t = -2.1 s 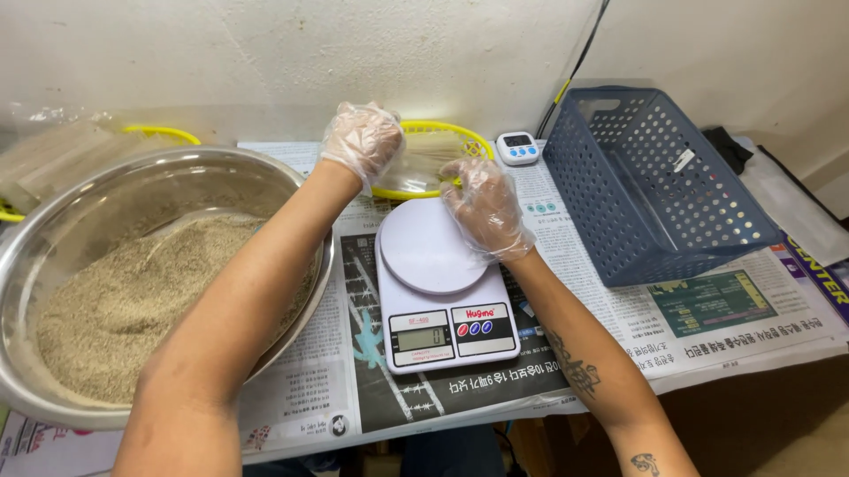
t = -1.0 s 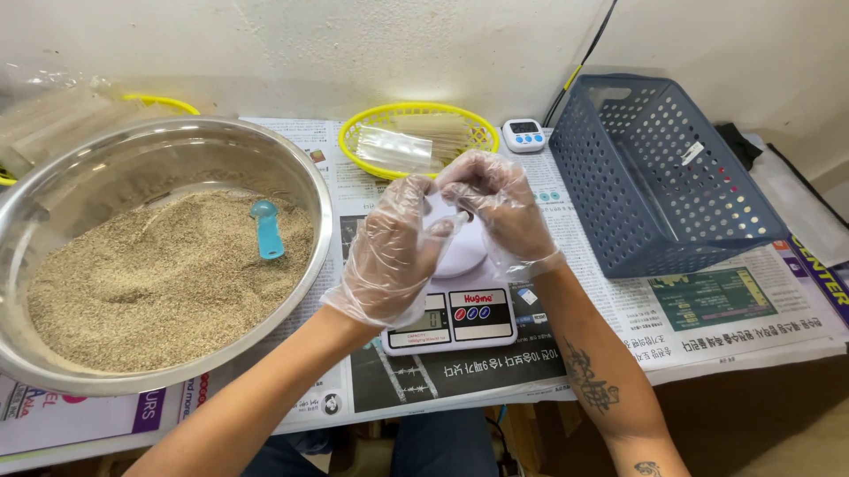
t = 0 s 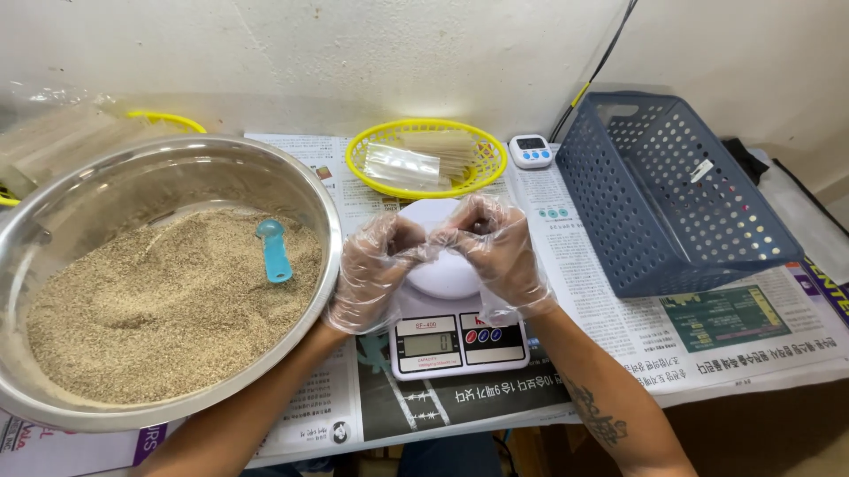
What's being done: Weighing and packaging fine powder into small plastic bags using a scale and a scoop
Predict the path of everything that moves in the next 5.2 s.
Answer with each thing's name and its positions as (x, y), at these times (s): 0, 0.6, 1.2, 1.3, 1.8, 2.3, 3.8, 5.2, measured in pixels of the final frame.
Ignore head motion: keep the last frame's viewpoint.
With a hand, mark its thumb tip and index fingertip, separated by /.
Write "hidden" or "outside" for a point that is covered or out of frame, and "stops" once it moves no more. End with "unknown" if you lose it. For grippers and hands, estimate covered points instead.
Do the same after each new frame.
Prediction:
left hand: (445, 244)/(428, 234) (418, 236)/(427, 240) (411, 238)/(426, 242) (409, 237)/(423, 240) (429, 237)/(415, 215) (420, 231)/(406, 205) (452, 264)/(436, 230) (463, 249)/(446, 212)
right hand: (436, 225)/(447, 216) (419, 232)/(438, 206) (424, 224)/(440, 211) (429, 220)/(441, 214) (428, 222)/(432, 213) (434, 232)/(428, 225) (416, 276)/(418, 272) (429, 269)/(433, 279)

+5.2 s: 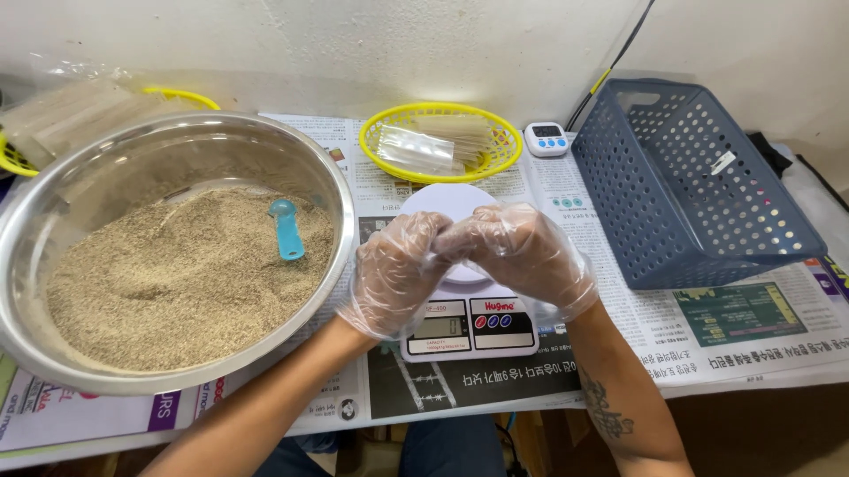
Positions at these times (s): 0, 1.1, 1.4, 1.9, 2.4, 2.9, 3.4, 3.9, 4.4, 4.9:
small clear plastic bag: (444, 238) hidden hidden (125, 199) (251, 141) hidden hidden hidden hidden hidden
steel bowl of powder: (176, 252) (176, 252) (181, 252) (246, 225) (226, 228) stops
yellow basket with small bags: (440, 142) (440, 142) (440, 142) (440, 142) (440, 142) (440, 142) (440, 142) (434, 142) (485, 101) (388, 12)
yellow basket with long bags: (100, 122) (100, 122) (100, 122) (100, 122) (100, 122) (100, 122) (100, 122) (54, 113) outside (332, 84)
left hand: (475, 232)/(459, 194) (123, 284)/(198, 250) outside (142, 222)/(119, 215) (264, 180)/(252, 183) (15, 106)/(13, 133) (60, 178)/(32, 176) outside outside (298, 110)/(266, 99)
right hand: (441, 250)/(445, 260) (242, 181)/(236, 174) (288, 174)/(318, 159) (354, 178)/(361, 179) (241, 151)/(211, 106) (333, 69)/(345, 74) (513, 133)/(506, 122) (506, 156)/(502, 163) (564, 128)/(560, 132) (504, 46)/(501, 54)

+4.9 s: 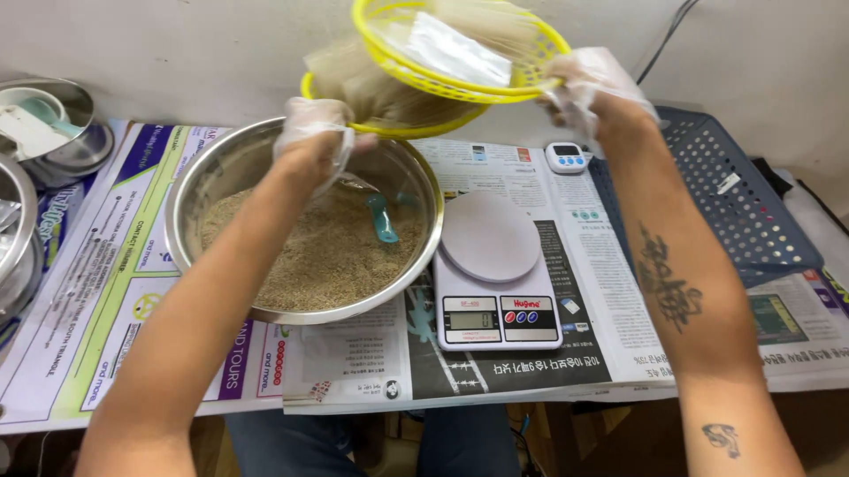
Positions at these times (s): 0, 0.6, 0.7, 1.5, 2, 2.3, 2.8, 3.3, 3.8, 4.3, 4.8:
small clear plastic bag: hidden hidden hidden hidden hidden hidden hidden hidden (450, 224) (449, 203) (448, 204)
steel bowl of powder: (305, 219) (305, 219) (305, 219) (307, 216) (239, 211) (220, 210) (209, 209) stops
yellow basket with small bags: (462, 46) (485, 75) (493, 80) (491, 96) (426, 113) (398, 114) (409, 128) stops
yellow basket with long bags: (391, 101) (458, 127) (466, 131) (476, 144) (425, 159) (401, 164) (397, 174) stops
white digital kitchen scale: (494, 269) (494, 269) (494, 269) (494, 269) (494, 269) (494, 269) (494, 269) (478, 271) (471, 268) stops
left hand: (361, 122)/(332, 111) (444, 146)/(424, 131) (449, 145)/(430, 133) (232, 180)/(194, 190) (131, 182)/(104, 175) (112, 182)/(95, 183) (258, 177)/(228, 158) (452, 250)/(435, 220) (450, 222)/(442, 200) (431, 197)/(440, 202) (439, 214)/(431, 212)
right hand: (541, 75)/(538, 81) (557, 109)/(552, 126) (546, 122)/(541, 135) (534, 129)/(530, 140) (484, 146)/(481, 146) (471, 168)/(467, 157) (515, 162)/(523, 181) (515, 229)/(517, 232) (487, 197)/(474, 193) (460, 200)/(472, 179) (460, 206)/(474, 178)

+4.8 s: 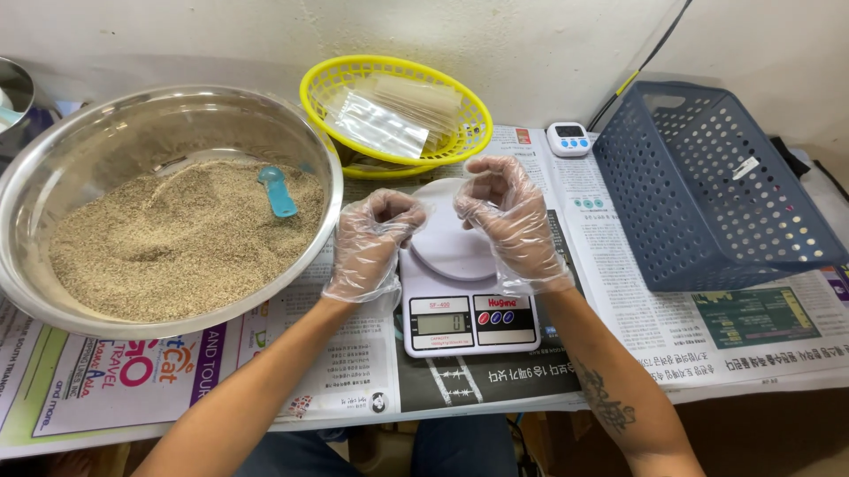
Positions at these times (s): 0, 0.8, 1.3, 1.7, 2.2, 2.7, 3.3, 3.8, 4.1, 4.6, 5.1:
small clear plastic bag: (439, 199) (443, 218) (442, 198) (436, 207) (438, 221) (440, 204) (397, 237) (138, 163) (125, 171) (146, 172) (160, 177)
blue plastic scoop: (277, 192) (277, 192) (277, 192) (277, 192) (277, 192) (277, 192) (277, 192) (277, 192) (254, 183) (253, 185) (243, 180)
left hand: (429, 210)/(420, 207) (457, 240)/(431, 200) (420, 215)/(426, 208) (422, 215)/(426, 206) (442, 221)/(425, 227) (450, 233)/(415, 182) (390, 225)/(377, 221) (76, 163)/(84, 127) outside/(67, 155) (173, 193)/(142, 170) (184, 193)/(149, 172)
right hand: (453, 201)/(468, 170) (450, 206)/(457, 228) (461, 193)/(467, 190) (445, 209)/(444, 203) (443, 210)/(448, 204) (455, 198)/(456, 201) (403, 270)/(378, 260) (273, 243)/(245, 204) (298, 170)/(299, 171) (269, 216)/(295, 205) (268, 192)/(281, 184)

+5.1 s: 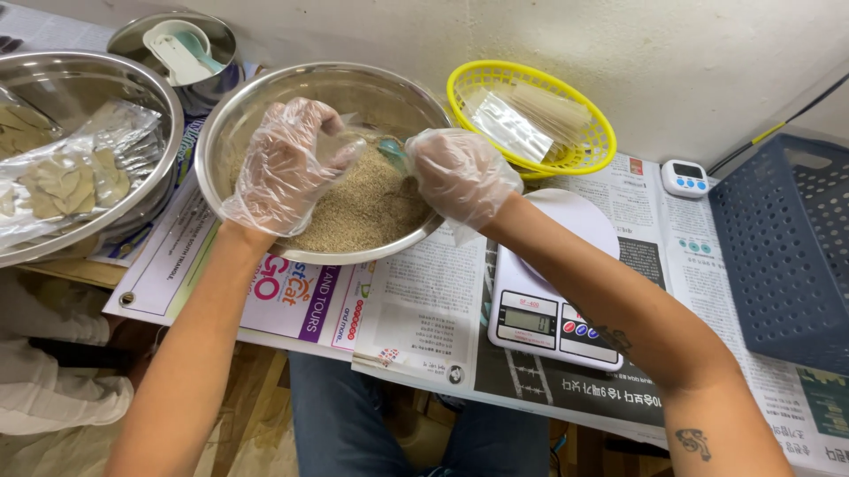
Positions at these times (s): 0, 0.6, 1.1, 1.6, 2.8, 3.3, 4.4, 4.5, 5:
small clear plastic bag: (345, 136) (350, 145) (363, 175) (358, 157) (336, 147) (332, 144) stops
blue plastic scoop: (395, 154) (408, 148) (402, 164) (404, 178) (407, 141) (409, 141) (380, 106) (378, 104) (386, 105)
left hand: (358, 153)/(338, 131) (367, 153)/(338, 134) (395, 187)/(377, 160) (377, 166)/(352, 156) (357, 152)/(328, 141) (349, 143)/(316, 140) (347, 151)/(321, 141) (349, 154)/(319, 142) (345, 147)/(329, 147)
right hand: (412, 168)/(423, 164) (422, 127)/(413, 124) (422, 159)/(415, 155) (421, 184)/(411, 179) (425, 112)/(414, 126) (414, 130)/(403, 132) (427, 84)/(405, 77) (424, 82)/(400, 75) (434, 86)/(418, 77)

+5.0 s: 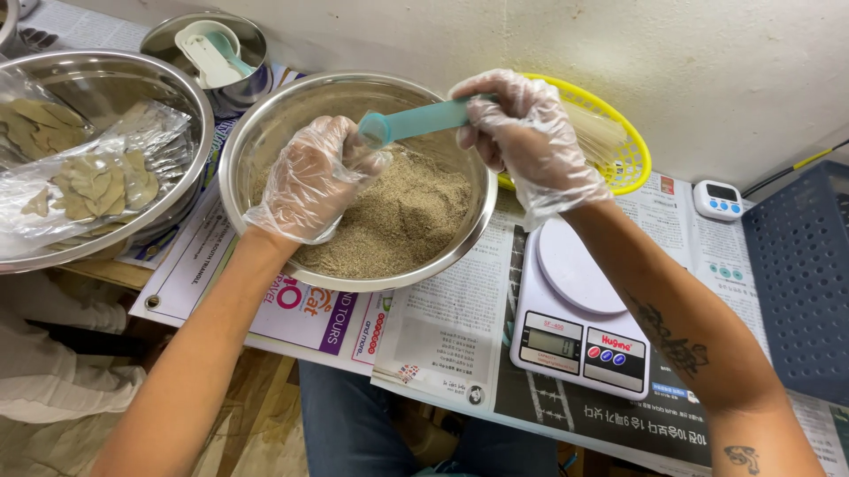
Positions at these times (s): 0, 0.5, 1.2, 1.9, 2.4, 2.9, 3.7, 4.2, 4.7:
small clear plastic bag: (362, 154) (330, 103) (503, 187) (615, 241) (617, 244) (625, 243) (627, 243) (635, 245) (619, 245)
blue plastic scoop: (418, 121) (453, 172) (451, 213) stops
left hand: (374, 160)/(358, 161) (340, 104)/(368, 106) (600, 187)/(597, 145) (613, 246)/(616, 239) (631, 239)/(619, 243) (597, 237)/(576, 219) unknown
right hand: (470, 106)/(455, 96) (478, 169)/(483, 155) (576, 209)/(585, 190) (635, 233)/(632, 226) (618, 248)/(624, 242) (643, 241)/(641, 239) (646, 243)/(642, 242) (654, 245)/(650, 244) (637, 251)/(637, 243)

